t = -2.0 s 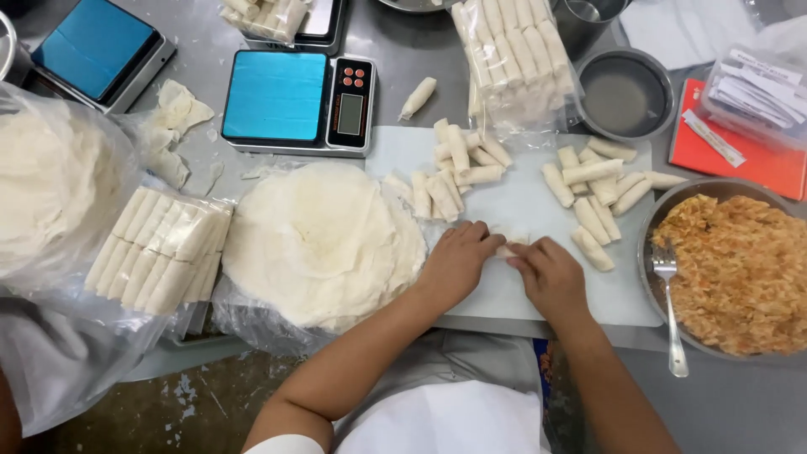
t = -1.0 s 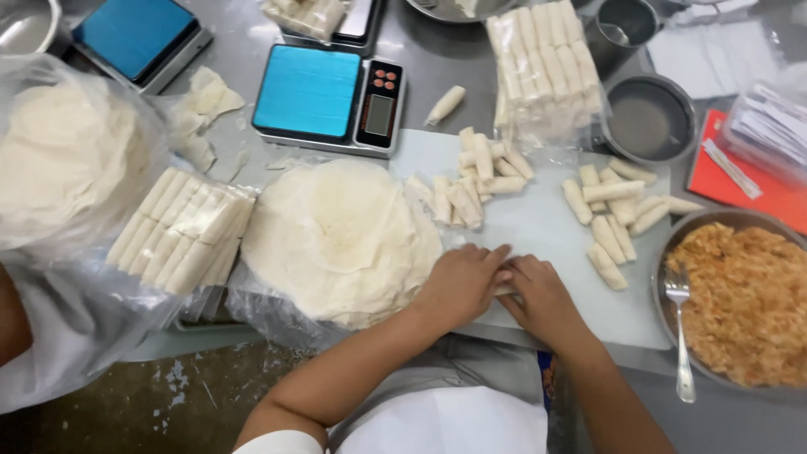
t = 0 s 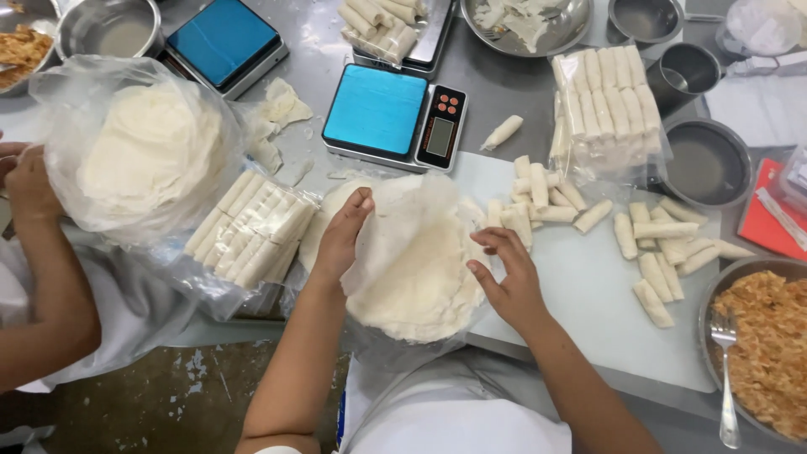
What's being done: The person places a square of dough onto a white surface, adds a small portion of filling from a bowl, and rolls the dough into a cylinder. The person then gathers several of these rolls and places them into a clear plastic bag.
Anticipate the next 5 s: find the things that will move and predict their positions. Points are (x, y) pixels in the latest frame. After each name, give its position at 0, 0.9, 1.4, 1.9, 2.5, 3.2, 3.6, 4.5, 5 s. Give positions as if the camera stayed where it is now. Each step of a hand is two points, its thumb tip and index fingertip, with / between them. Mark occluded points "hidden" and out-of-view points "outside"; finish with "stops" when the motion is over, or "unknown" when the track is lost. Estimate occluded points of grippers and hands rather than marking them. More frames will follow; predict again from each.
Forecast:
metal fork: (726, 376) (726, 376) (726, 376) (726, 376) (743, 352) (740, 362) (660, 343) (733, 374) (733, 374)
thin dough wrapper / roll: (393, 233) (375, 243) (529, 285) (575, 305) (575, 305) (575, 305) (575, 305) (571, 298) (565, 308)
left hand: (370, 203)/(378, 204) (342, 291)/(344, 238) (509, 276)/(512, 271) (515, 312)/(521, 326) (561, 347)/(578, 333) (552, 337)/(570, 329) (536, 337)/(558, 335) (554, 330)/(577, 318) (559, 340)/(575, 335)
right hand: (470, 261)/(471, 237) (406, 270)/(402, 268) (569, 264)/(567, 279) (620, 368)/(636, 381) (741, 420)/(743, 374) (749, 422)/(742, 377) (666, 394)/(666, 363) (571, 333)/(582, 313) (575, 316)/(583, 284)

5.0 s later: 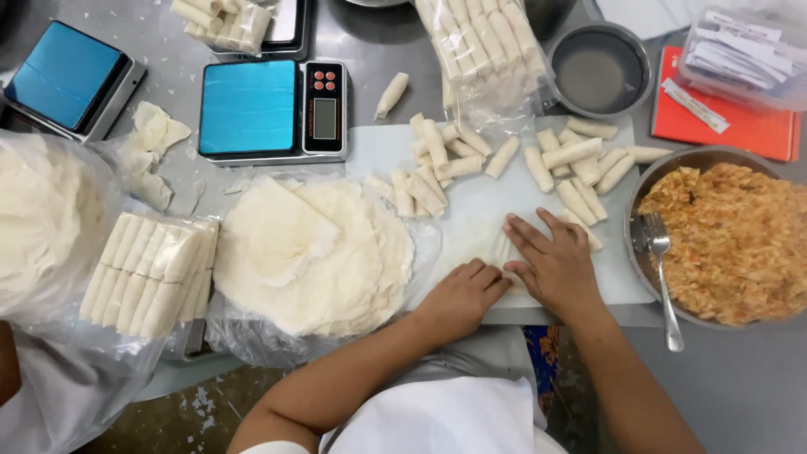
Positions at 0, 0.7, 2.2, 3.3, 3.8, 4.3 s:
left hand: (494, 292)/(508, 283) (479, 290)/(494, 271) (492, 311)/(505, 269) (480, 238)/(491, 240) (477, 253)/(489, 238) (448, 262)/(454, 237)
right hand: (502, 264)/(506, 229) (523, 274)/(535, 284) (487, 256)/(480, 212) (509, 242)/(507, 238) (512, 256)/(508, 242) (491, 267)/(503, 258)

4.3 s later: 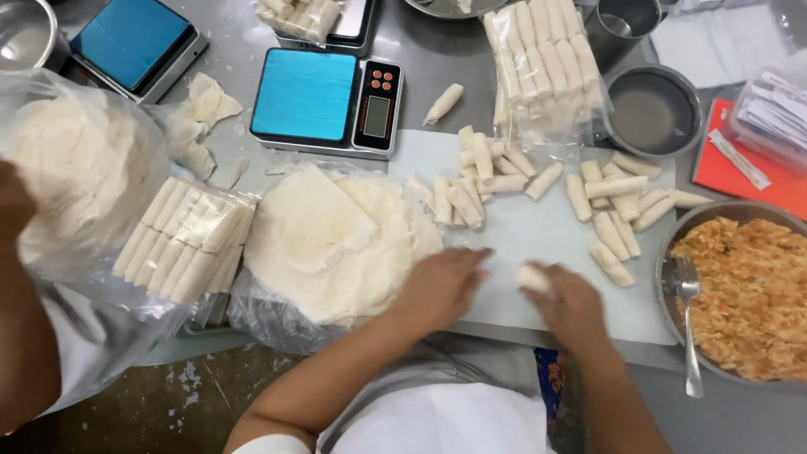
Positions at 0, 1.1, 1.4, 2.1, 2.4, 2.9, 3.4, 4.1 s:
thin dough wrapper / roll: (535, 279) (646, 254) stops
torn thin dough wrapper: (327, 219) (382, 247) (401, 248) (478, 266) (488, 263) (485, 263) (482, 260) (425, 207)
left hand: (483, 274)/(491, 250) (338, 243)/(366, 237) (340, 244)/(353, 218) (423, 265)/(460, 252) (452, 309)/(441, 261) (446, 269)/(431, 255) (432, 253)/(434, 250) (344, 195)/(353, 178)
right hand: (519, 285)/(531, 279) (412, 226)/(409, 224) (451, 223)/(443, 218) (521, 256)/(517, 249) (485, 294)/(479, 293) (513, 284)/(513, 277) (532, 261)/(544, 257) (491, 238)/(494, 216)

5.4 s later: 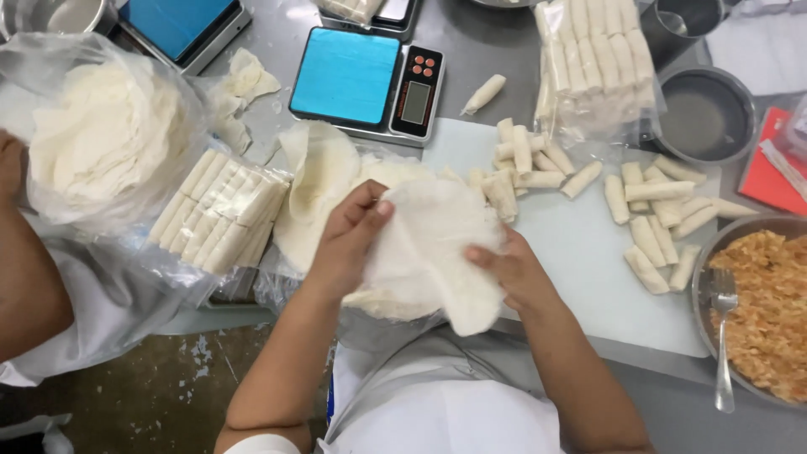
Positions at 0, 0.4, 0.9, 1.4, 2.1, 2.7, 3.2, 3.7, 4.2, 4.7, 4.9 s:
metal fork: (723, 338) (723, 338) (723, 338) (723, 338) (726, 333) (736, 317) (671, 317) (735, 324) (727, 336) stops
thin dough wrapper / roll: (435, 250) (406, 238) (405, 246) (488, 289) (545, 271) (546, 275) (546, 275) (554, 268) (537, 275) (535, 280) (543, 284)
left hand: (388, 201)/(394, 203) (404, 272)/(408, 235) (401, 251)/(409, 245) (464, 248)/(480, 248) (552, 323)/(552, 317) (560, 340)/(577, 315) (509, 315)/(529, 311) (517, 252)/(532, 247) (531, 302)/(545, 301) (536, 328)/(547, 321) (530, 319)/(539, 309)
right hand: (457, 246)/(455, 220) (440, 232)/(444, 218) (409, 261)/(424, 267) (530, 262)/(500, 244) (725, 382)/(730, 359) (733, 385)/(737, 339) (677, 364)/(680, 337) (734, 375)/(732, 336) (545, 311)/(550, 300) (550, 287)/(552, 249) (538, 330)/(565, 293)

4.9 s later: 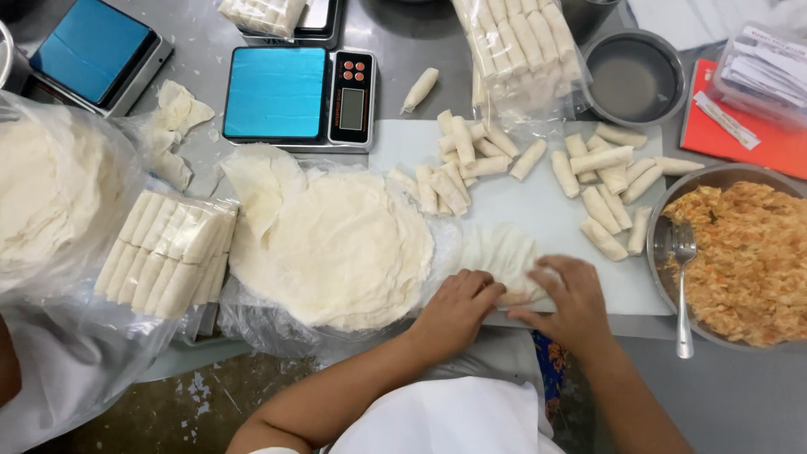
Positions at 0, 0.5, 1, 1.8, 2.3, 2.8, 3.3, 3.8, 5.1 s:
metal fork: (683, 290) (683, 290) (683, 290) (683, 290) (683, 290) (683, 290) (683, 290) (683, 290) (701, 251)
thin dough wrapper / roll: (502, 267) (495, 260) (501, 257) (500, 255) (501, 258) (507, 248) (510, 233) (562, 207) (562, 207)
thin dough wrapper / roll: hidden hidden hidden hidden hidden hidden hidden (362, 244) (524, 261)
left hand: (495, 303)/(503, 292) (491, 291)/(496, 277) (492, 305)/(510, 271) (495, 310)/(505, 273) (480, 267)/(491, 261) (481, 249)/(491, 243) (483, 245)/(495, 214) (374, 266)/(374, 264) (524, 307)/(509, 235)
right hand: (508, 312)/(527, 271) (502, 287)/(507, 282) (533, 286)/(514, 253) (494, 278)/(489, 221) (505, 270)/(520, 273) (519, 249)/(518, 242) (508, 254)/(524, 220) (555, 210)/(578, 185) (703, 316)/(709, 265)

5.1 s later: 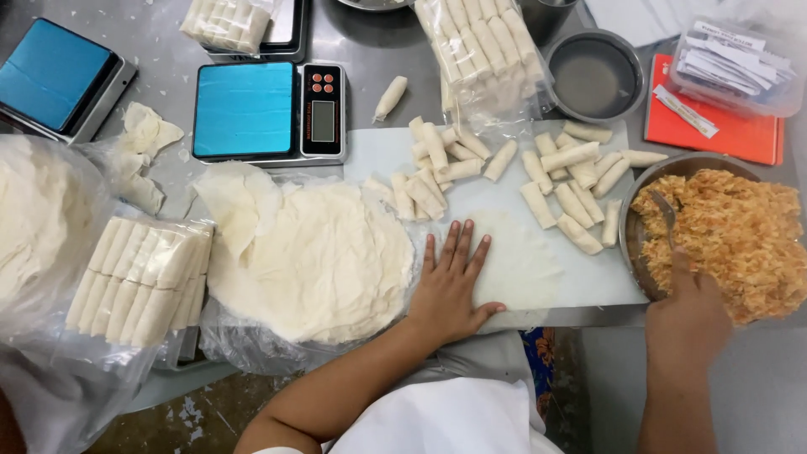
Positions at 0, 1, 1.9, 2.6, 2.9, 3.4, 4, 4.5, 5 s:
metal fork: (672, 240) (535, 290) (654, 283) stops
thin dough wrapper / roll: (504, 261) (501, 264) (491, 249) (496, 261) (485, 262) (491, 261) (490, 259) (489, 262) (493, 252)
left hand: (507, 306)/(488, 236) (495, 306)/(476, 238) (490, 282)/(507, 266) (485, 291)/(495, 277) (455, 287)/(466, 273) (483, 312)/(504, 278) (492, 330)/(501, 282) (493, 327)/(502, 282) (472, 270)/(488, 256)
right hand: (679, 302)/(681, 253) (571, 304)/(552, 289) (510, 276)/(511, 258) (534, 276)/(561, 301) (503, 289)/(492, 279) (548, 198)/(554, 184) (500, 269)/(500, 222) (484, 266)/(479, 222) (504, 274)/(506, 266)

